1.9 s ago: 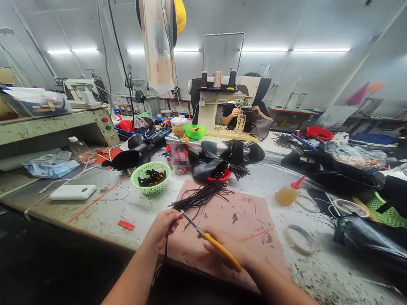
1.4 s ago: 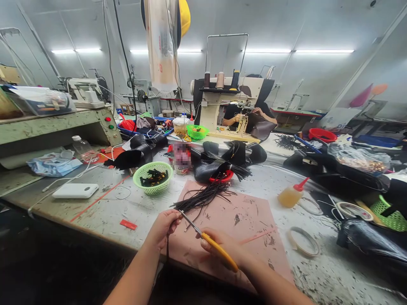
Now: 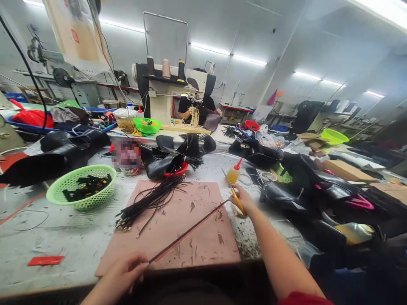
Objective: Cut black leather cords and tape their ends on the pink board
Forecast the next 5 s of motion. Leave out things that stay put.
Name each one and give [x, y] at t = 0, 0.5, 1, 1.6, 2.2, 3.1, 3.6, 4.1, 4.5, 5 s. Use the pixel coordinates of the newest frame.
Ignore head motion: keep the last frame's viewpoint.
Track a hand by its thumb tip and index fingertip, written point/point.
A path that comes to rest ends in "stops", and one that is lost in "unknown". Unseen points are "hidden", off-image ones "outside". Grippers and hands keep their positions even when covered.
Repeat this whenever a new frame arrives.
yellow and green handled scissors: [235, 197] [229, 198] [229, 202] [227, 189] [217, 186] stops
roll of masking tape: [239, 210] [239, 210] [239, 210] [239, 210] [239, 208] [197, 236] [206, 232] [199, 238] [201, 237] [195, 235]
long black leather cord: [189, 230] [189, 232] [195, 232] [193, 224] [178, 213] [186, 207] [186, 210] stops
left hand: [154, 263]/[149, 269] [159, 260]/[151, 269] [156, 267]/[154, 272] [157, 258]/[154, 264] [155, 241]/[151, 244] [178, 235]/[175, 239] [176, 232]/[173, 234] [177, 234]/[175, 237] [177, 235]/[177, 238] [177, 233]/[171, 238]
right hand: [230, 198]/[228, 187] [226, 201]/[221, 190] [227, 203]/[223, 193] [226, 193]/[223, 183] [227, 197]/[232, 196] [183, 236]/[179, 234] [187, 229]/[182, 229] [176, 237]/[184, 232] [176, 236]/[181, 232] [174, 235]/[174, 234]

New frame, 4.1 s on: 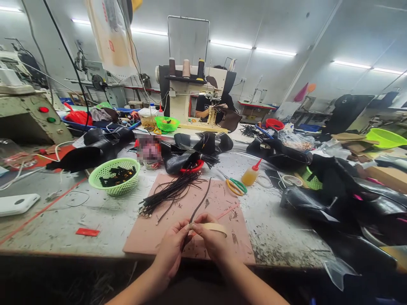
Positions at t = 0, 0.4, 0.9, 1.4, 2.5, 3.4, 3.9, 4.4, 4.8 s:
yellow and green handled scissors: [233, 185] [233, 185] [233, 185] [233, 185] [233, 185] [233, 185] [227, 183] [215, 204] [180, 235]
roll of masking tape: [214, 230] [216, 229] [211, 226] [208, 221] [244, 215] [262, 228] stops
long black leather cord: [200, 204] [199, 202] [200, 204] [208, 212] [194, 243] [179, 201] [164, 210] [159, 217] [158, 220]
left hand: [193, 224]/[191, 226] [193, 225]/[193, 227] [193, 222]/[188, 227] [190, 224]/[187, 231] [184, 233]/[178, 242] [161, 220]/[156, 231] [150, 217]/[146, 226] [146, 216]/[149, 224] [146, 215]/[148, 223]
right hand: [192, 226]/[199, 223] [192, 225]/[196, 223] [190, 224]/[190, 223] [187, 220]/[189, 223] [228, 207]/[221, 201] [203, 181]/[205, 177] [231, 189]/[232, 181] [211, 207]/[208, 193] [174, 242]/[177, 239]

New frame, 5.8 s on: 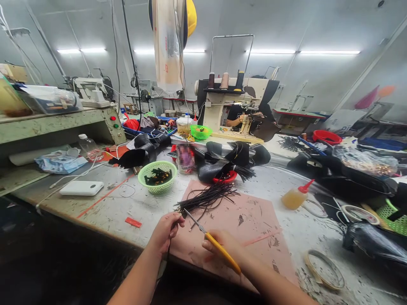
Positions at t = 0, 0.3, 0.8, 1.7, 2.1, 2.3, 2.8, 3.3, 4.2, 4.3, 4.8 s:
yellow and green handled scissors: [213, 241] [225, 232] [272, 217] [290, 219] [291, 221] [291, 221] [295, 211] [266, 196] [273, 202] stops
roll of masking tape: [324, 270] [324, 270] [324, 270] [324, 270] [324, 270] [324, 270] [324, 270] [299, 258] [256, 236] [254, 242] [269, 245]
long black leather cord: [170, 246] [199, 235] [235, 233] [238, 240] [242, 242] [243, 242] [246, 232] [227, 213] [245, 213] [243, 211] [237, 212]
left hand: [181, 215]/[183, 221] [205, 234]/[201, 237] [214, 250]/[210, 255] [209, 254]/[205, 259] [205, 258]/[206, 264] [203, 259]/[204, 265] [208, 248]/[206, 254] [208, 235]/[204, 238] [236, 235]/[232, 234] [233, 233]/[228, 232] [231, 233]/[225, 230]
right hand: [202, 244]/[212, 249] [214, 241]/[210, 220] [269, 219]/[263, 203] [285, 223]/[281, 209] [287, 227]/[284, 213] [287, 227]/[284, 214] [288, 214]/[287, 203] [269, 199]/[272, 197] [234, 234]/[236, 235] [233, 234]/[235, 237] [238, 230]/[240, 231]

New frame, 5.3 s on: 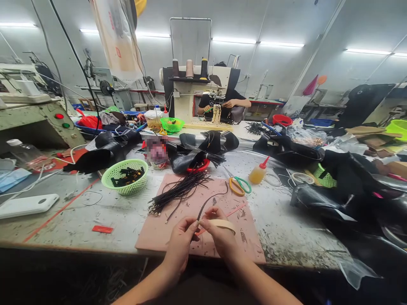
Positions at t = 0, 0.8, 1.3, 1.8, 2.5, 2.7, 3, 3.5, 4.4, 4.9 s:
roll of masking tape: [222, 225] [221, 228] [223, 229] [222, 228] [222, 229] [225, 231] [251, 220] [247, 214] [279, 210] [279, 210]
long black leather cord: [207, 201] [202, 200] [210, 206] [218, 215] [228, 251] [219, 252] [194, 230] [212, 224] [202, 224] [199, 227]
left hand: [200, 221]/[200, 223] [199, 226]/[205, 225] [200, 226]/[197, 228] [202, 226]/[196, 229] [203, 231]/[201, 236] [206, 231]/[199, 240] [203, 237]/[196, 244] [191, 241]/[182, 250] [190, 236]/[178, 246] [187, 236]/[175, 245]
right hand: [201, 221]/[209, 214] [201, 220]/[201, 219] [201, 223]/[202, 227] [201, 223]/[202, 227] [203, 229]/[203, 233] [202, 229]/[204, 234] [225, 214]/[224, 216] [242, 198]/[249, 203] [228, 207]/[225, 203] [226, 208]/[224, 196]

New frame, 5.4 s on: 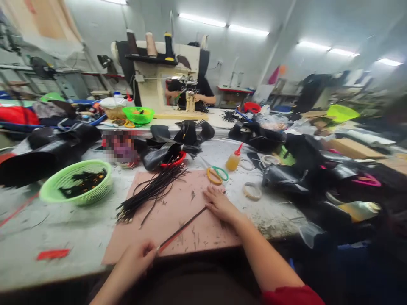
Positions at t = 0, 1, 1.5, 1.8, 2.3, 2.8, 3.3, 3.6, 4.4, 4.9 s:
yellow and green handled scissors: [215, 173] [219, 171] [188, 260] [181, 261] [185, 229] [216, 188] stops
long black leather cord: [183, 226] [195, 212] [177, 196] [174, 197] [173, 205] [173, 205] hidden hidden hidden hidden
bundle of black leather cords: [149, 191] [149, 191] [149, 191] [149, 191] [149, 191] [149, 191] [144, 200] [144, 200] [144, 201] [145, 204]
left hand: [161, 247]/[154, 258] [153, 241]/[151, 250] [147, 232]/[143, 239] [138, 236]/[136, 241] [98, 252]/[97, 260] [122, 243]/[133, 241] [168, 227]/[168, 224] [166, 228]/[168, 225] [165, 223]/[167, 220] [163, 223]/[167, 220]
right hand: [207, 204]/[204, 191] [219, 177]/[218, 164] [180, 272]/[173, 258] [171, 273]/[165, 261] [169, 231]/[171, 218] [196, 190]/[196, 184] [170, 201]/[162, 202] [162, 201]/[159, 202] [173, 208]/[164, 211] [169, 199]/[162, 200]

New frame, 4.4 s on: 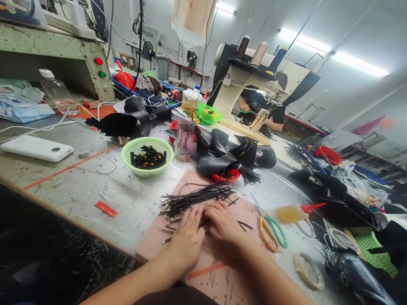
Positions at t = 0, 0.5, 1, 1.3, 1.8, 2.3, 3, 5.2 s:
yellow and green handled scissors: [270, 229] [270, 229] [270, 229] [270, 229] [270, 229] [270, 229] [270, 229] [271, 216]
bundle of black leather cords: [194, 201] [193, 204] [192, 206] [192, 206] [194, 206] [193, 207] [193, 207] [184, 182]
right hand: [214, 224]/[204, 220] [212, 210]/[204, 207] [211, 212]/[199, 202] [208, 211]/[202, 209] [212, 216]/[202, 211] [212, 217]/[203, 212] [211, 216]/[203, 205] [267, 221]/[266, 213]

